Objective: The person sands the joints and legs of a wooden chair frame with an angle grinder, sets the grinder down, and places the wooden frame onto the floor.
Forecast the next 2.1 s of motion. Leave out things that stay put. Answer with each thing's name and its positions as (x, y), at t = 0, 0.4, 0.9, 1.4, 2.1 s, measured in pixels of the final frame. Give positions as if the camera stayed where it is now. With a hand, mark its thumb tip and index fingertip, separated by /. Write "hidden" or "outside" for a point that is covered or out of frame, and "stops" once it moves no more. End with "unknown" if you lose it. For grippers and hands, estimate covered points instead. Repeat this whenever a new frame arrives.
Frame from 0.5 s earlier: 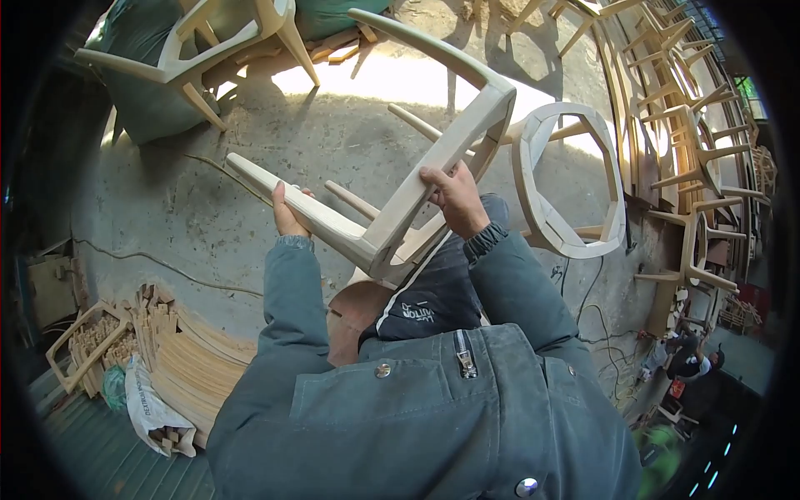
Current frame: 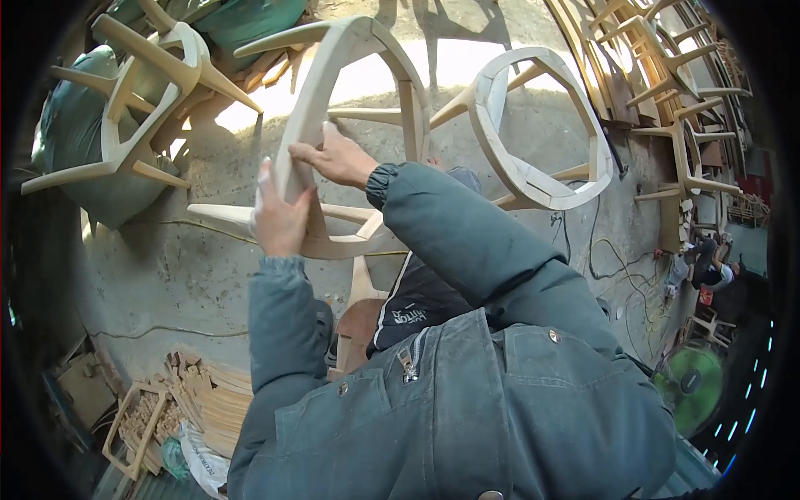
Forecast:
light wooden chair frame: (354, 135) (321, 123) (323, 98) (316, 101) (316, 101)
left hand: (310, 187)/(267, 158) (253, 147)/(213, 121) (248, 119)/(228, 115) (344, 136)/(318, 108) (479, 135)/(460, 118)
right hand: (295, 155)/(316, 135) (339, 273)/(332, 220) (402, 217)/(408, 175) (553, 231)/(568, 218) (543, 203)/(557, 194)

